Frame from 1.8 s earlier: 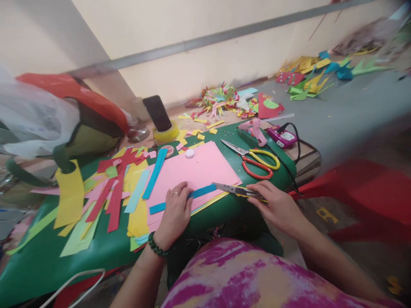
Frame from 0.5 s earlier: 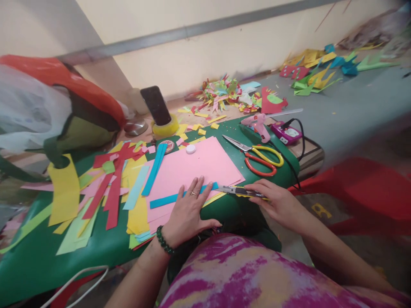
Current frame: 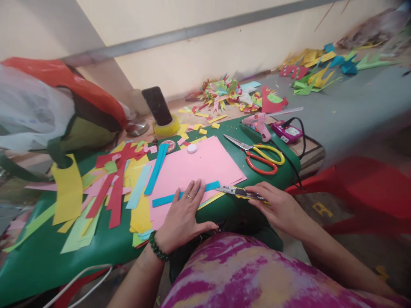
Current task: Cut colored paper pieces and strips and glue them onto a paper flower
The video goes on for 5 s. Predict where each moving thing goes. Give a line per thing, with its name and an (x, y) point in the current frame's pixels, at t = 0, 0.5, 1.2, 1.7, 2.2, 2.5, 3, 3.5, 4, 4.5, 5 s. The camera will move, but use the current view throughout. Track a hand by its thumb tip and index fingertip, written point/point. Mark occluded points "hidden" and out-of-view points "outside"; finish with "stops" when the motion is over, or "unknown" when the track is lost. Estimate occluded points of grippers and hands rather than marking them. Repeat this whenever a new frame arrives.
utility knife: (242, 193) (234, 197) (226, 200) (214, 202) (222, 194) (216, 199) (207, 201) (205, 205) (205, 203) (197, 206) (233, 166)
right hand: (253, 198)/(243, 192) (241, 203)/(232, 196) (231, 206)/(222, 200) (220, 209)/(211, 203) (227, 201)/(219, 196) (220, 205)/(211, 200) (211, 210)/(204, 205) (207, 212)/(197, 206) (207, 212)/(200, 205) (202, 217)/(194, 211) (236, 183)/(231, 174)

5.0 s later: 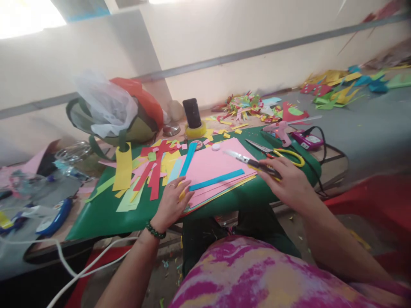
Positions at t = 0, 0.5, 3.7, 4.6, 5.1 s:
utility knife: (254, 163) (245, 156) (242, 154) stops
left hand: (193, 190)/(193, 181) (204, 183)/(202, 183) (196, 133)/(188, 120) (196, 133)/(188, 121) (174, 119)/(174, 117)
right hand: (258, 172)/(254, 165) (249, 159)/(248, 156) unknown

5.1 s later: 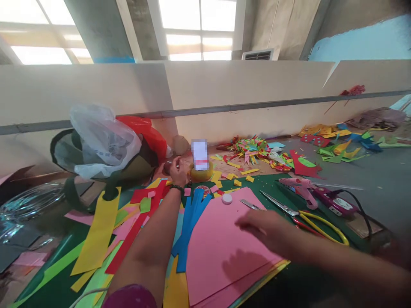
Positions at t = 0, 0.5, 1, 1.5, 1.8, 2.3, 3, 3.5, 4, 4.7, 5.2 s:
left hand: (182, 159)/(181, 156) (175, 139)/(174, 135) (210, 209)/(214, 211) (244, 259)/(241, 254) (246, 257)/(243, 254) (243, 252)/(242, 253) stops
right hand: (241, 221)/(233, 224) (308, 278)/(295, 262) (261, 223)/(254, 213) (204, 162)/(202, 157) (204, 163)/(205, 159) (207, 164)/(203, 159) (205, 162)/(204, 159) (204, 160)/(204, 158) (203, 146)/(203, 149) (201, 147)/(204, 150) (205, 149)/(203, 152)

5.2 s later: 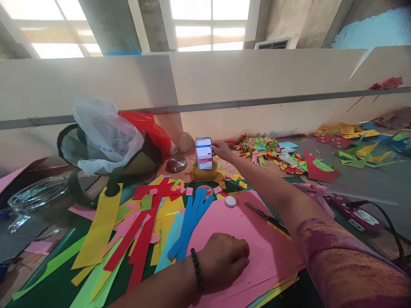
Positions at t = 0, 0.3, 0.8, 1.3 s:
right hand: (210, 147)/(207, 150) (210, 154)/(205, 150) (208, 153)/(207, 150) (221, 171)/(219, 171)

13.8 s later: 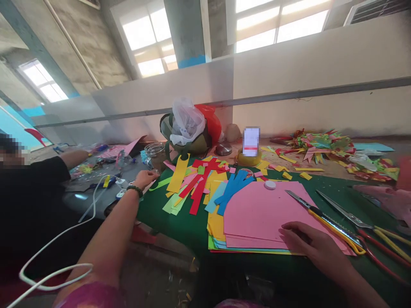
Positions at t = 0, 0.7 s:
small pink paper piece: (150, 182) (216, 229)
left hand: (158, 173)/(154, 175) (210, 214)/(205, 228)
right hand: (280, 231)/(279, 232) (299, 249)/(291, 234)

